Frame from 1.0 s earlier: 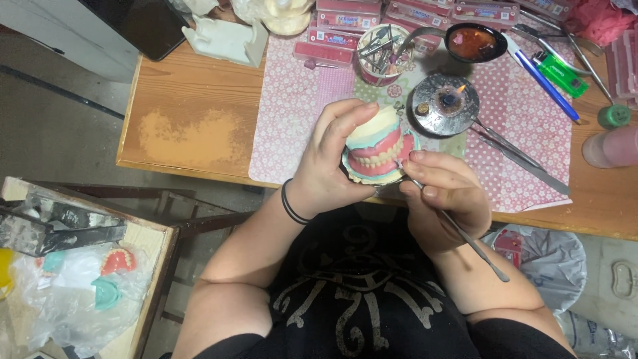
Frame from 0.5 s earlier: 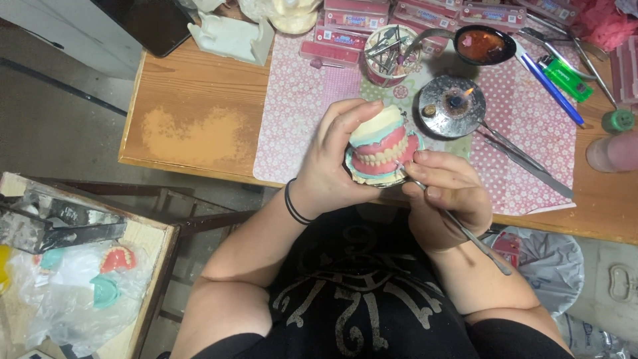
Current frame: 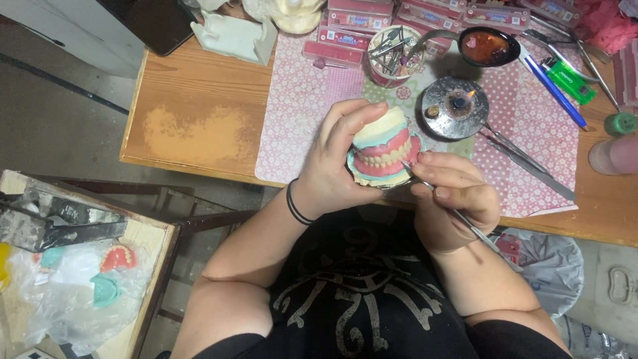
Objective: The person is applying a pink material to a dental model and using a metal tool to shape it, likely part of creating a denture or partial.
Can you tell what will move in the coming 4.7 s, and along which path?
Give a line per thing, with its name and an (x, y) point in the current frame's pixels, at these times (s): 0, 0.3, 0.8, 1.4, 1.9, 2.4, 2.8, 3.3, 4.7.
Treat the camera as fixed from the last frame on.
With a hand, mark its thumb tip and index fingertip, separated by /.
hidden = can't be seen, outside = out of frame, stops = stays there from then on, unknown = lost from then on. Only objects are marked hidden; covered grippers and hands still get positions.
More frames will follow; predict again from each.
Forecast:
dental model with pink wax dentures: (382, 147) (382, 146) (381, 146) (383, 143) (384, 142) (385, 140) (385, 137) (380, 126) (364, 117)
metal wax carving tool: (460, 214) (455, 223) (457, 219) (452, 219) (454, 219) (453, 220) (467, 205) (490, 185) (488, 191)
left hand: (390, 177)/(381, 105) (389, 175)/(383, 104) (386, 179)/(384, 103) (382, 177)/(385, 102) (384, 176)/(385, 101) (382, 174)/(383, 101) (379, 171)/(384, 98) (370, 151)/(378, 95) (361, 140)/(355, 92)
right hand: (406, 186)/(436, 197) (400, 184)/(429, 199) (400, 185)/(429, 198) (397, 184)/(423, 197) (400, 182)/(424, 195) (397, 184)/(422, 196) (416, 171)/(440, 183) (431, 159)/(454, 170) (423, 188)/(438, 190)

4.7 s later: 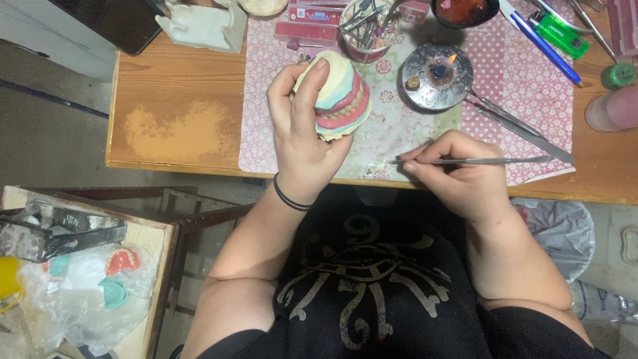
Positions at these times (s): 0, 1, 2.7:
dental model with pink wax dentures: (337, 96) (342, 95) (351, 102)
metal wax carving tool: (475, 161) (488, 155) hidden
left hand: (339, 120)/(321, 70) (345, 120)/(328, 69) (351, 131)/(334, 76)
right hand: (408, 164)/(423, 165) (419, 159)/(437, 165) unknown

